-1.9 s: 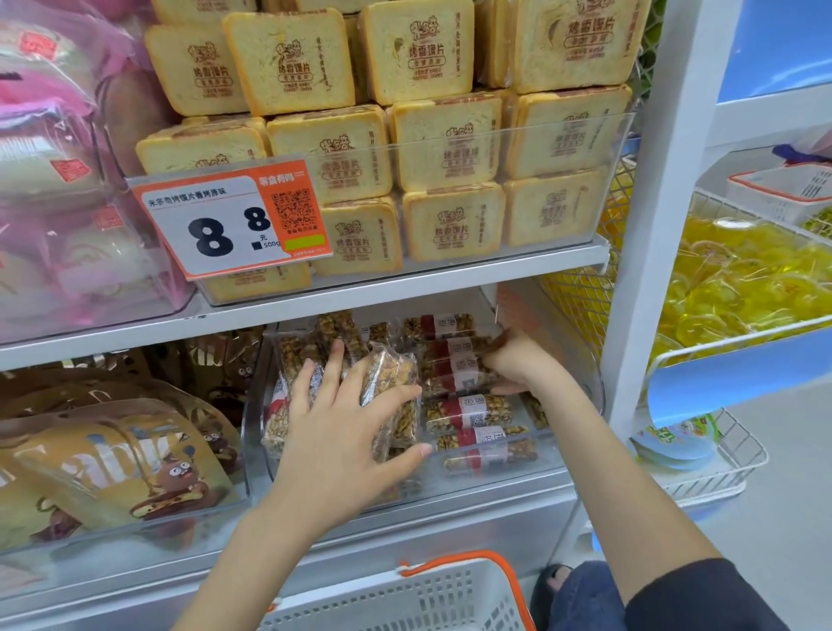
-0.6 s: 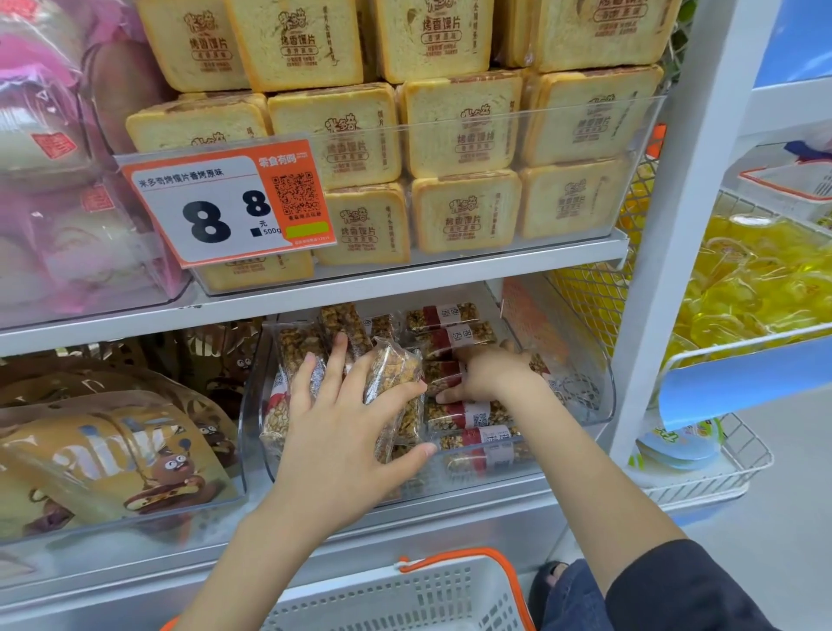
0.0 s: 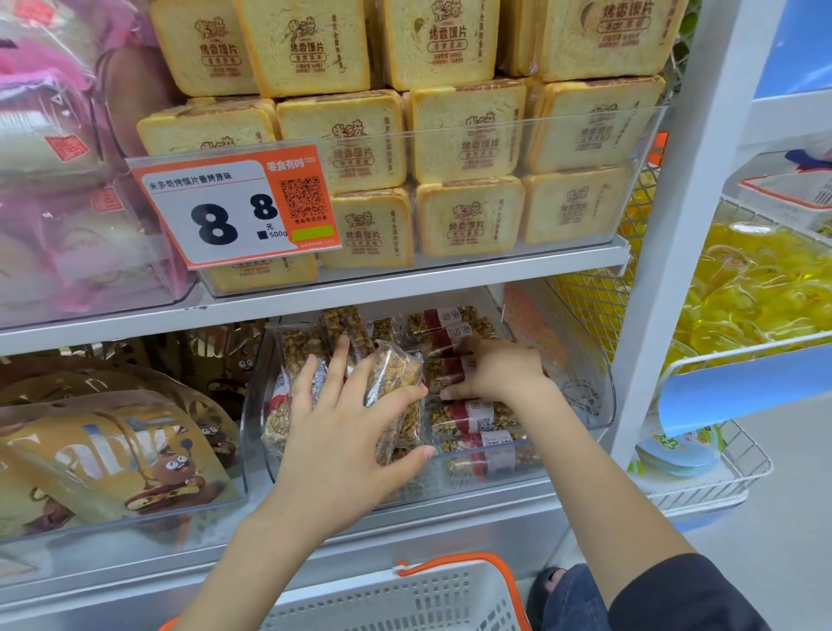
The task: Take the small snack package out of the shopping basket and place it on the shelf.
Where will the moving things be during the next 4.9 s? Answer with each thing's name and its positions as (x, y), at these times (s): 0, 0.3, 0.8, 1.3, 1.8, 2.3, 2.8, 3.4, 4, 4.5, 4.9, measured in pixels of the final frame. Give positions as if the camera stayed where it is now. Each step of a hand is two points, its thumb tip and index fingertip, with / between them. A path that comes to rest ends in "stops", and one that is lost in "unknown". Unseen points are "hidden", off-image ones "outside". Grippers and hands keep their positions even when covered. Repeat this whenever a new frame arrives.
wrapped nut bar with red and white label: (393, 380) (394, 381) (391, 378) (395, 382) (392, 383) (401, 407) (440, 397) (477, 392) (463, 388) (434, 385) (471, 379)
left hand: (431, 442)/(419, 394) (430, 442)/(419, 394) (427, 440)/(418, 387) (418, 441)/(416, 375) (405, 445)/(417, 373) (418, 447)/(378, 346) (411, 431)/(385, 415) (393, 443)/(382, 415) (395, 438)/(385, 413) stops
right hand: (436, 396)/(456, 352) (464, 383)/(461, 340) (447, 359)/(462, 303) (504, 395)/(502, 403) (525, 397)/(514, 399) (387, 366)/(402, 350) (442, 372)/(445, 375) (482, 390)/(500, 373) (449, 394)/(435, 354) (448, 367)/(443, 346) (480, 351)/(503, 363)

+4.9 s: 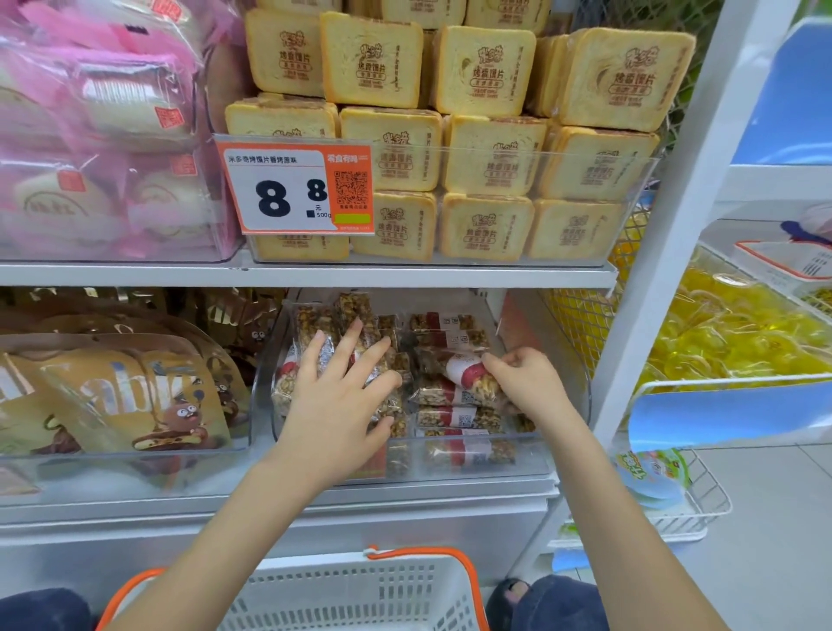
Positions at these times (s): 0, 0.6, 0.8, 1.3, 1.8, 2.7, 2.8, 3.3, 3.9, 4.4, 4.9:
wrapped nut bar with red and white label: (465, 372) (453, 404) (452, 406) (467, 385) (454, 420) (464, 421) stops
wrapped nut bar with red and white label: (530, 389) (530, 389) (530, 389) (530, 389) (530, 389) (530, 389) (530, 389) (530, 403) (530, 398) (419, 377) (491, 325)
right hand: (476, 351)/(495, 365) (490, 390)/(409, 381) (475, 394)/(419, 399) (472, 407)/(482, 365) (469, 425)/(479, 390) (405, 400)/(415, 353) (412, 380)/(421, 348) (525, 371)/(517, 369) (566, 405)/(555, 358) (456, 381)/(480, 396) (511, 340)/(506, 306)

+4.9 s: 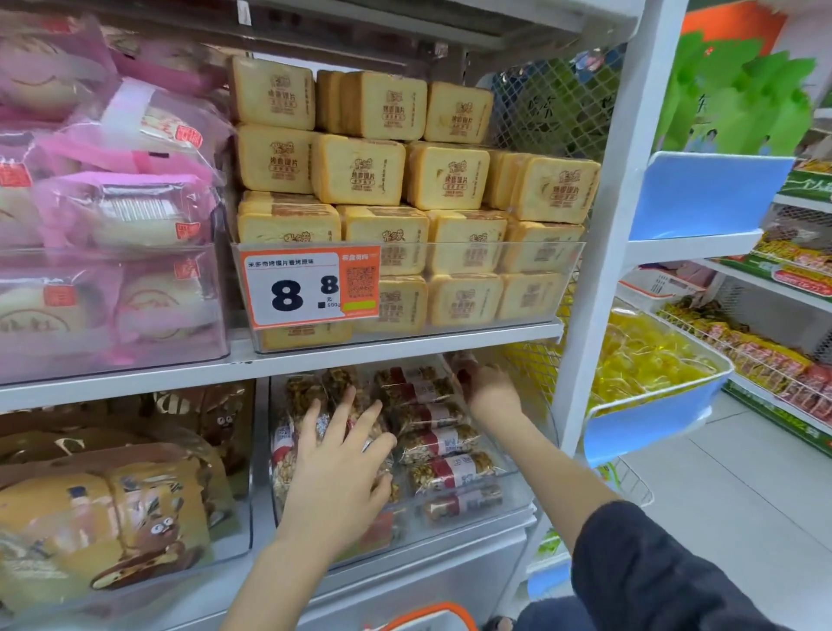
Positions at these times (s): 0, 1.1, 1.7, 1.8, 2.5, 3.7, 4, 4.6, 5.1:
wrapped nut bar with red and white label: hidden hidden (370, 415) (370, 436) (431, 421) (473, 399) stops
wrapped nut bar with red and white label: hidden hidden hidden hidden (399, 460) (399, 460) (399, 460) (473, 387) (499, 442)
left hand: (378, 486)/(379, 456) (381, 490)/(381, 454) (355, 462)/(351, 401) (368, 463)/(368, 400) (401, 444)/(400, 375) (369, 475)/(369, 449) (370, 478)/(371, 428) (351, 506)/(358, 469) (354, 503)/(358, 474)
right hand: (473, 385)/(462, 354) (496, 417)/(483, 402) (355, 441)/(373, 388) (356, 458)/(364, 398) (464, 427)/(447, 444) (491, 405)/(464, 383) (485, 415)/(465, 398) (473, 409)/(492, 382) (517, 416)/(496, 405)

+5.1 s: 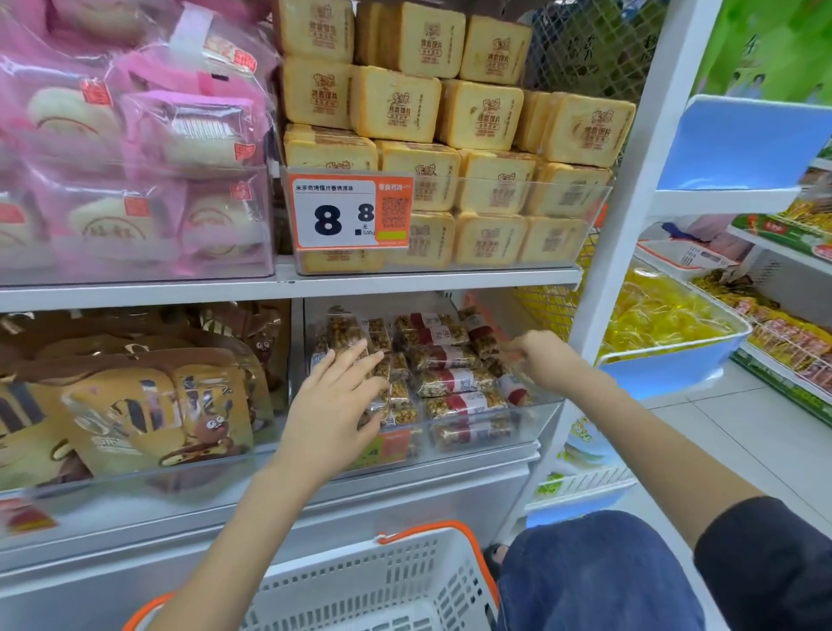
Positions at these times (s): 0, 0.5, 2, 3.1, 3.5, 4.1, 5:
wrapped nut bar with red and white label: hidden hidden hidden (369, 359) (396, 366) (448, 344) (506, 379)
left hand: (377, 419)/(382, 395) (374, 420)/(384, 394) (367, 418)/(381, 393) (367, 388)/(380, 376) (393, 378)/(371, 353) (436, 386)/(427, 376) (382, 407)/(379, 376)
right hand: (530, 360)/(510, 350) (526, 374)/(516, 376) (515, 394)/(495, 365) (492, 340)/(477, 337) (391, 372)/(398, 350) (428, 360)/(424, 340) (478, 384)/(490, 372)

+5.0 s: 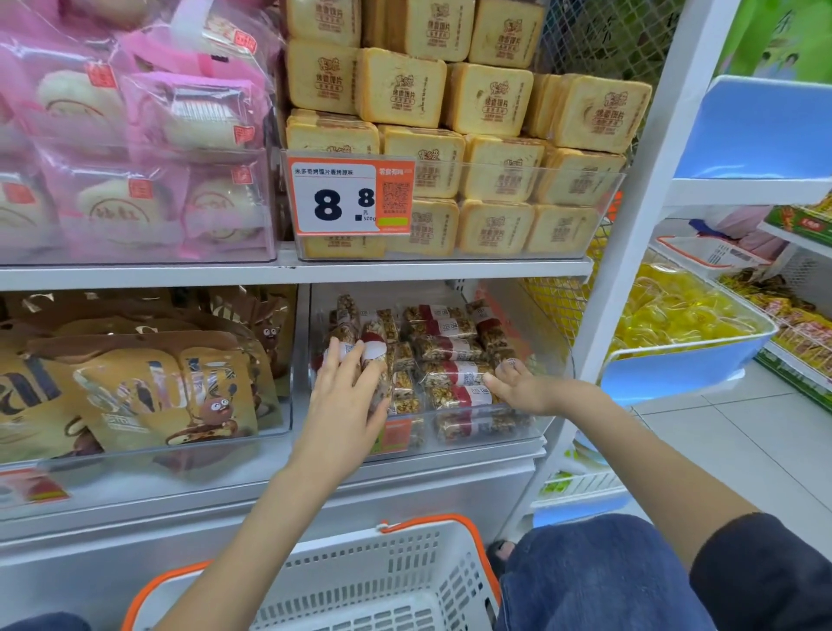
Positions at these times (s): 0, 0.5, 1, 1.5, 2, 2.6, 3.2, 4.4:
wrapped nut bar with red and white label: (373, 354) (377, 356) (461, 362) (490, 349) (492, 356) (490, 358) (495, 352) hidden
wrapped nut bar with red and white label: (346, 316) (346, 316) (346, 316) (364, 313) (388, 315) (383, 300) stops
wrapped nut bar with red and white label: hidden hidden (365, 383) (365, 383) (365, 383) (365, 383) (399, 351) (368, 324)
left hand: (384, 395)/(382, 365) (390, 387)/(382, 370) (458, 391)/(460, 335) (375, 330)/(353, 313) (366, 326)/(368, 311) (364, 327)/(351, 308) (409, 333)/(422, 342) (365, 333)/(363, 313)
right hand: (483, 376)/(497, 365) (402, 341)/(406, 323) (456, 329)/(484, 294) (477, 353)/(473, 339) (488, 357)/(481, 341) (487, 358)/(479, 343) (479, 346)/(471, 333) (454, 351)/(444, 334)

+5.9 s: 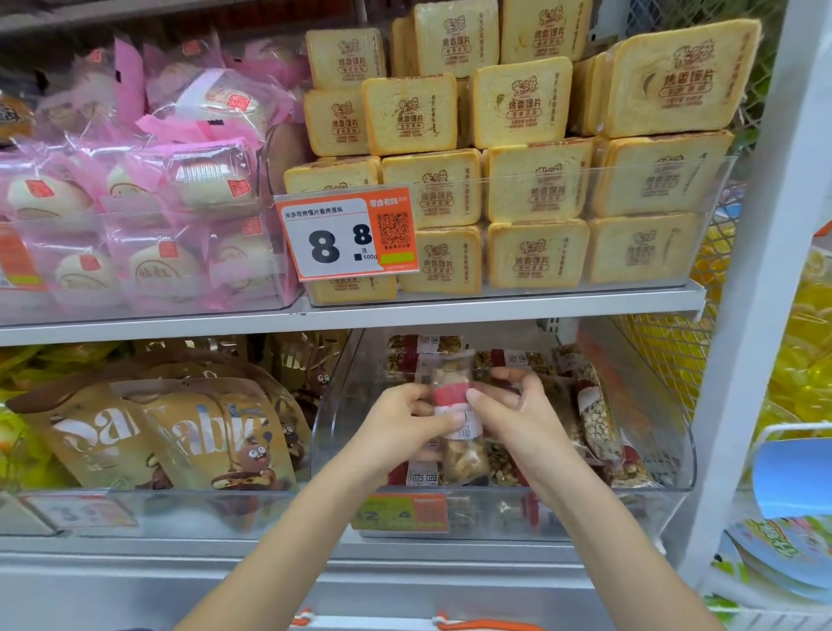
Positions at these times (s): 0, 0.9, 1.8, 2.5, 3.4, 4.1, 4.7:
wrapped nut bar with red and white label: (595, 419) (587, 403) (584, 399) hidden hidden hidden hidden
wrapped nut bar with red and white label: hidden (560, 415) (554, 408) (557, 410) (546, 405) (497, 410) (443, 374)
wrapped nut bar with red and white label: (456, 416) (427, 388) (426, 390) (428, 386) (428, 386) (424, 388) hidden
left hand: (463, 412)/(452, 395) (402, 397)/(409, 363) (402, 443)/(408, 398) (398, 443)/(407, 418) (409, 447)/(409, 413) (418, 429)/(416, 377) (428, 411)/(399, 388)
right hand: (462, 388)/(485, 370) (556, 428)/(595, 392) (469, 403)/(476, 391) (552, 406)/(569, 391) (550, 423)/(549, 387) (511, 431)/(498, 389) (504, 361)/(483, 355)

